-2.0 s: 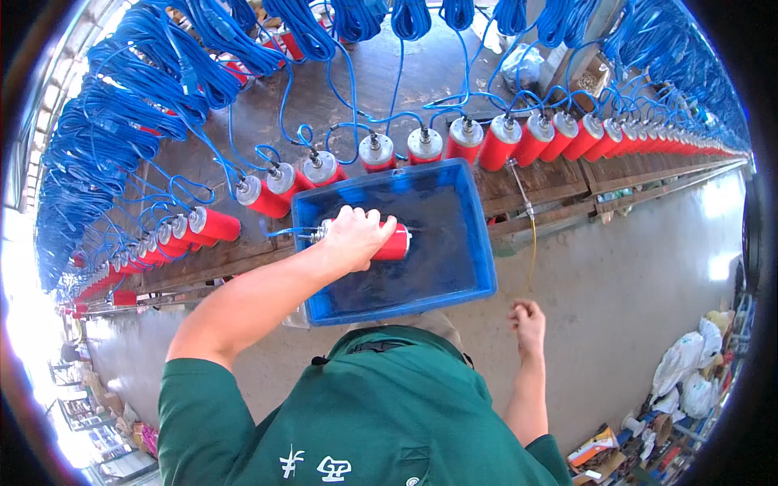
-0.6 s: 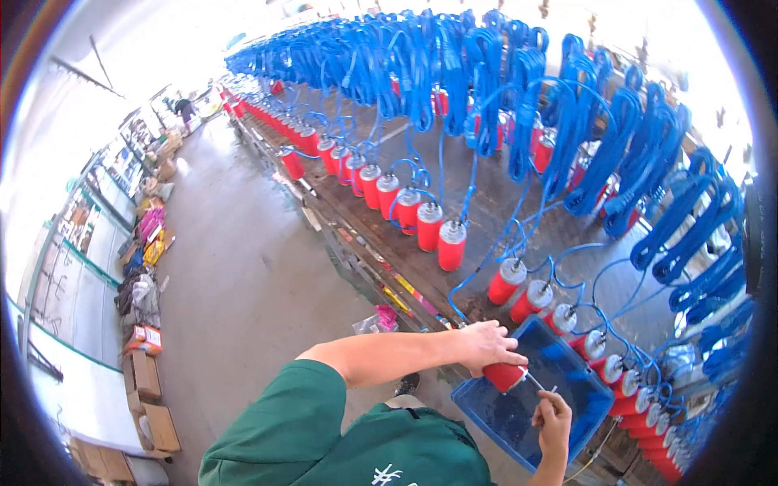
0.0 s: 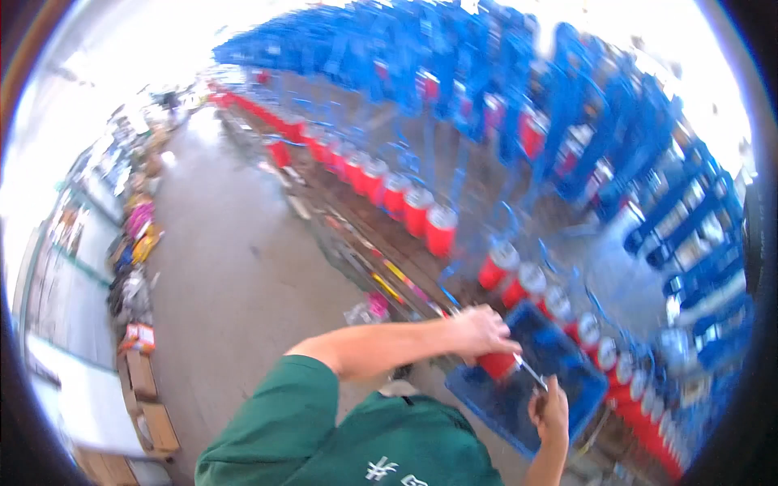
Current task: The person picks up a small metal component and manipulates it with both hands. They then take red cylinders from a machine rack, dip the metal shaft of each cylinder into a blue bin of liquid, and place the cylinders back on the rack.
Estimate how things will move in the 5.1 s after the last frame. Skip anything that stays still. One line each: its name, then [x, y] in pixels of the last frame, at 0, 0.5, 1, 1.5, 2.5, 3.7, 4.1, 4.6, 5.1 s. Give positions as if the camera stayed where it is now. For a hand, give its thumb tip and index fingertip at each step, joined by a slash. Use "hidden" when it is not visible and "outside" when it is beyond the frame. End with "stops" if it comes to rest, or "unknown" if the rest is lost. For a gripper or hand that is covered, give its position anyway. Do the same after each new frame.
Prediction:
red cylinder with silver cap and blue cord: [490, 355] [479, 346] [480, 349] [482, 350] [481, 350] [477, 341] [450, 272] [458, 251] [459, 250]
small dark-handled screwdriver: [535, 378] [525, 375] [514, 370] [514, 369] [515, 372] [507, 369] [534, 408] [546, 420] [555, 408]
left hand: [471, 361]/[519, 349] [464, 356]/[511, 346] [461, 357]/[510, 350] [461, 358]/[510, 350] [461, 358]/[511, 348] [465, 312]/[459, 307] [459, 265]/[446, 242] [471, 250]/[465, 225] [468, 249]/[465, 225]
right hand: [550, 379]/[538, 385] [523, 388]/[535, 367] [515, 374]/[515, 376] [511, 375]/[516, 375] [513, 379]/[524, 372] [482, 369]/[507, 348] [521, 401]/[534, 389] [551, 411]/[557, 408] [555, 407]/[561, 395]

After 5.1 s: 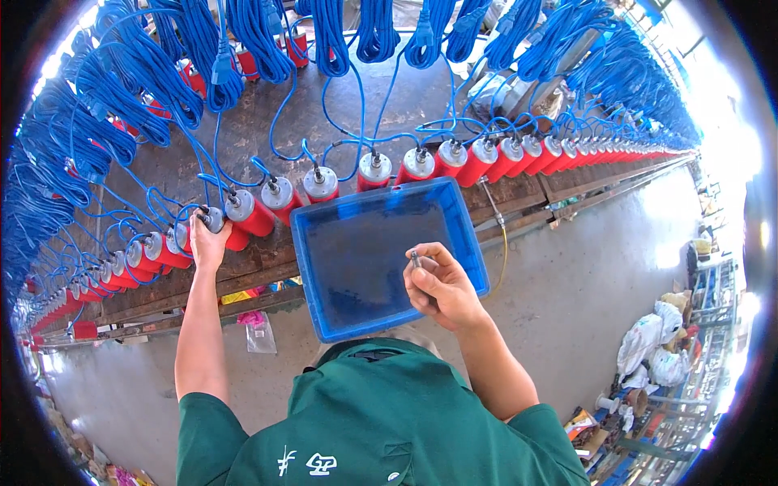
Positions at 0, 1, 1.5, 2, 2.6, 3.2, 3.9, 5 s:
red cylinder with silver cap and blue cord: [225, 230] [223, 233] [223, 232] [223, 232] [214, 231] [268, 213] [268, 213] hidden
small dark-handled screwdriver: [421, 270] [439, 285] [445, 286] [439, 290] [434, 295] [414, 314] [541, 334] [535, 287]
left hand: [228, 221]/[207, 208] [226, 222]/[197, 210] [227, 218]/[197, 213] [226, 218]/[198, 214] [209, 232]/[183, 223] [411, 318]/[407, 306] [536, 341]/[533, 335] [542, 280]/[529, 284]
right hand: [419, 270]/[412, 254] [433, 273]/[427, 264] [439, 275]/[434, 267] [433, 279]/[426, 272] [433, 273]/[426, 268] [436, 309]/[430, 301] [552, 330]/[553, 325] [533, 112]/[530, 111]

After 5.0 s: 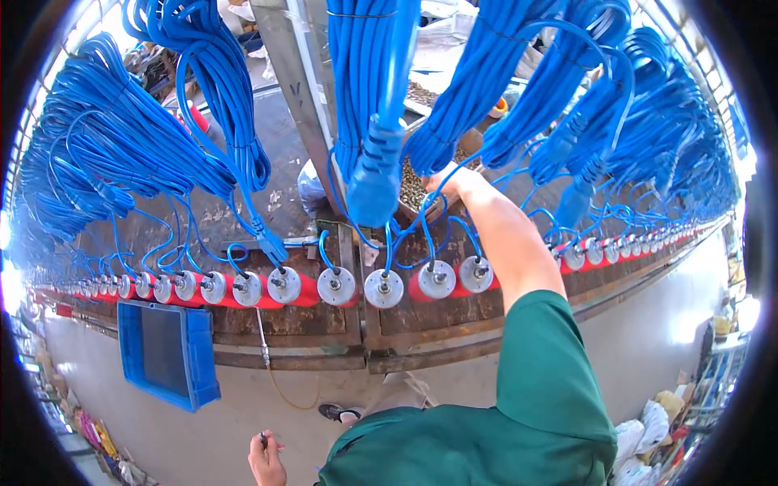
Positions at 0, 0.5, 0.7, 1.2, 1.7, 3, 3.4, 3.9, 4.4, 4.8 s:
small dark-handled screwdriver: [264, 442] [273, 457] [272, 456] [273, 452] [242, 420] [291, 429] [294, 429] [310, 421] [316, 417] [318, 420]
small brass screw: hidden hidden hidden hidden [436, 174] [321, 420] [316, 419] [324, 413] [330, 403] [337, 406]
left hand: [275, 442]/[270, 435] [282, 454]/[279, 449] [281, 453]/[280, 447] [282, 451]/[282, 444] [251, 418]/[255, 419] [316, 426]/[311, 421] [311, 423]/[310, 417] [316, 417]/[321, 408] [324, 411]/[325, 401] [331, 412]/[332, 406]
right hand: [419, 189]/[419, 187] [396, 205]/[398, 204] [397, 204]/[399, 202] [395, 200]/[397, 198] [434, 165]/[435, 166] [333, 419]/[328, 410] [323, 421]/[322, 415] [327, 412]/[332, 409] [337, 404]/[338, 399] [343, 408]/[345, 405]

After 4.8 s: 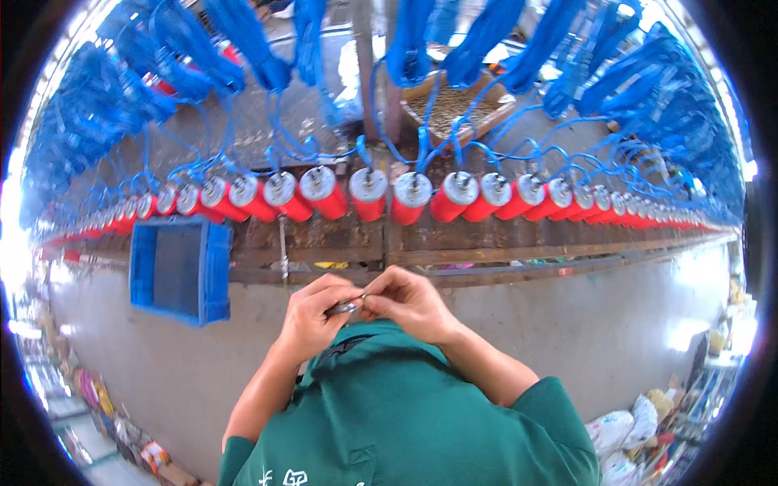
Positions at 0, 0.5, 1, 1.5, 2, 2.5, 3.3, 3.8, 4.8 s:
small dark-handled screwdriver: [342, 310] [339, 318] [345, 315] [339, 311] [328, 309] [328, 308] [356, 318] [347, 325] [348, 334]
small brass screw: [363, 295] [360, 309] [361, 304] [355, 304] [348, 305] [353, 302] [368, 305] [366, 307] [353, 315]
left hand: [356, 302]/[360, 293] [346, 318]/[357, 305] [348, 315]/[360, 299] [349, 311]/[353, 302] [342, 309]/[345, 303] [348, 307]/[347, 302] [359, 318]/[365, 301] [357, 323]/[361, 305] [349, 334]/[349, 316]
right hand: [370, 298]/[372, 296] [363, 312]/[365, 309] [364, 307]/[369, 304] [363, 309]/[364, 305] [355, 316]/[363, 309] [358, 310]/[364, 308] [376, 308]/[373, 301] [377, 309]/[373, 303] [359, 318]/[358, 314]

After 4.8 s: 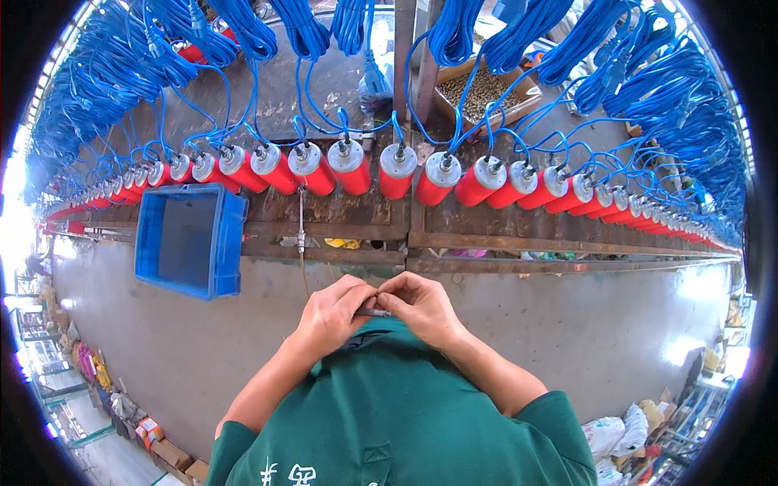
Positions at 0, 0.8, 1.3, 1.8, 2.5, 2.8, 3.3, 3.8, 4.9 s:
small dark-handled screwdriver: [371, 312] [342, 289] [336, 283] [344, 279] [353, 276] [346, 274] [346, 281] [352, 279] [366, 289]
small brass screw: [377, 293] [361, 290] [357, 290] [369, 286] [371, 282] [368, 285] [369, 286] [375, 284] [385, 291]
left hand: [371, 312]/[374, 293] [360, 291]/[363, 293] [357, 290]/[356, 290] [364, 286]/[363, 288] [367, 283]/[369, 287] [360, 283]/[361, 284] [366, 288]/[363, 293] [371, 282]/[370, 288] [383, 294]/[381, 304]
right hand: [383, 296]/[381, 292] [371, 299]/[366, 285] [370, 299]/[365, 287] [379, 299]/[382, 289] [379, 296]/[382, 287] [379, 301]/[381, 291] [381, 296]/[385, 291] [387, 300]/[388, 291] [384, 303]/[395, 296]

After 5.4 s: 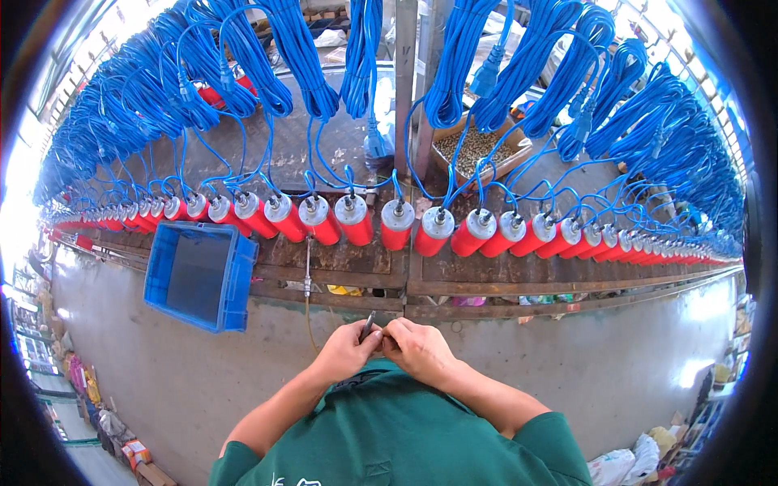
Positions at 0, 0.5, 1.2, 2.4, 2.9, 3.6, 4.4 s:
small dark-handled screwdriver: [367, 329] [374, 328] [367, 324] [371, 327] [366, 330] [343, 329] [347, 344]
small brass screw: [383, 332] [387, 328] [384, 325] [391, 328] [387, 335] [368, 332] [370, 348]
left hand: [382, 332]/[382, 339] [386, 326]/[383, 336] [382, 323]/[383, 328] [388, 327]/[387, 337] [383, 332]/[382, 344] [362, 330]/[364, 340] [367, 346]/[366, 358]
right hand: [381, 344]/[393, 337] [383, 338]/[397, 335] [383, 333]/[390, 327] [397, 334]/[398, 329] [389, 338]/[391, 334] [373, 336]/[374, 334] [372, 352]/[373, 350]

